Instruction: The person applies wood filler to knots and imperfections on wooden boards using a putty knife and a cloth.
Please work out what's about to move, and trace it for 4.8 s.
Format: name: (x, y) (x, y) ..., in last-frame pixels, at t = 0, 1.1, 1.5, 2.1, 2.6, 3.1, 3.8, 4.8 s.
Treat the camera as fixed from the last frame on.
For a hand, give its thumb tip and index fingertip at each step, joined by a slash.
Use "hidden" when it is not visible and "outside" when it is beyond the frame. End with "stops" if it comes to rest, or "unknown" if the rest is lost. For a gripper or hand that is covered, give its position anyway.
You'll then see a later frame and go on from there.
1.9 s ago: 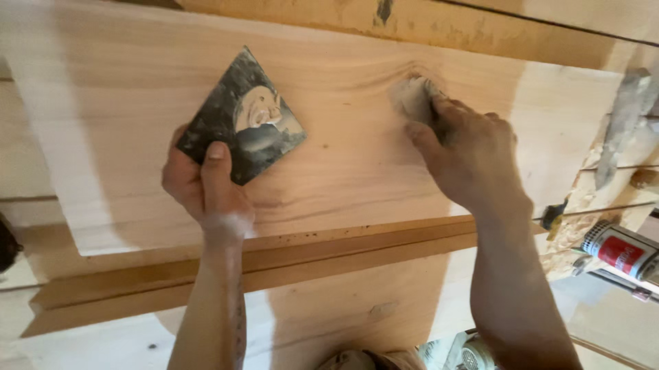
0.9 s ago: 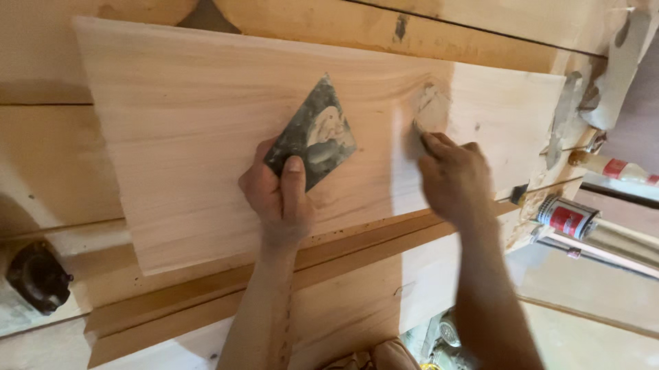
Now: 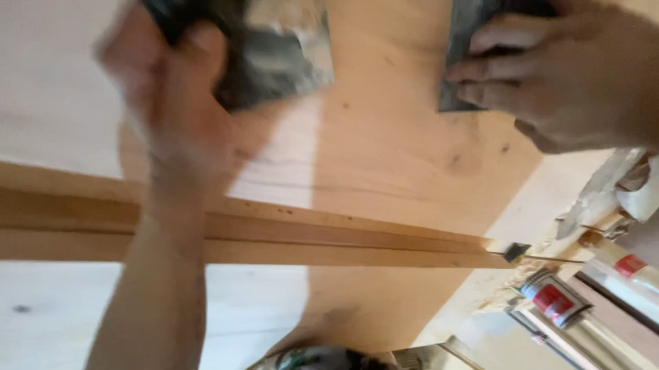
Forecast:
metal scraper plate with blob of filler: (257, 46) (210, 28) (221, 12) (254, 10) (285, 127) (291, 139) (281, 125) (284, 127)
dark rectangular putty scraper: (489, 53) (512, 69) (531, 121) (465, 151) (440, 155) (438, 136) (446, 153) (431, 126)
left hand: (210, 44)/(210, 49) (166, 33)/(154, 26) (176, 25)/outside (210, 11)/(228, 12) (252, 114)/(271, 113) (262, 136)/(284, 134) (251, 111)/(269, 118) (254, 114)/(268, 125)
right hand: (518, 121)/(461, 94) (517, 122)/(488, 109) (531, 172)/(512, 124) (472, 146)/(472, 136) (454, 141)/(452, 139) (434, 147)/(440, 148) (441, 156)/(445, 137) (434, 151)/(433, 123)

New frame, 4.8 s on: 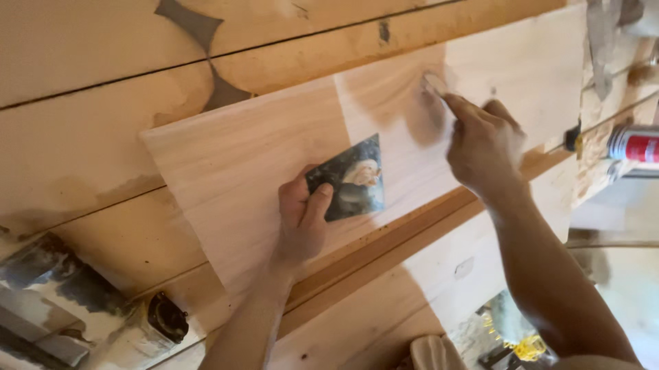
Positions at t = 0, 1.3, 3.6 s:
metal scraper plate with blob of filler: (350, 182) (341, 187) outside
dark rectangular putty scraper: (445, 105) (457, 158) outside
wooden board with small square filler patch: (432, 290) (432, 290) (380, 255)
left hand: (328, 187)/(339, 187) (317, 189)/(331, 189) outside
right hand: (459, 121)/(445, 101) (461, 163)/(451, 142) (513, 196)/(524, 187)

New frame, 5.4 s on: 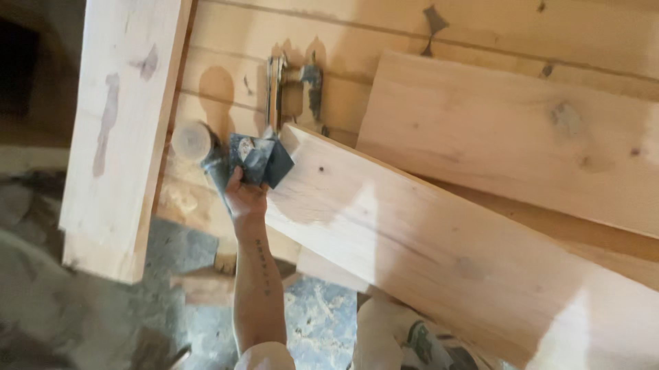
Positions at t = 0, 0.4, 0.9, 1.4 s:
metal scraper plate with blob of filler: (249, 157) (176, 118) (217, 191) (262, 184)
dark rectangular putty scraper: (277, 163) (216, 120) (262, 184) (308, 192)
wooden board with small square filler patch: hidden (433, 232) (391, 184) (352, 105)
left hand: (234, 166)/(236, 155) (174, 141)/(176, 110) (216, 204)/(206, 171) (276, 209)/(270, 173)

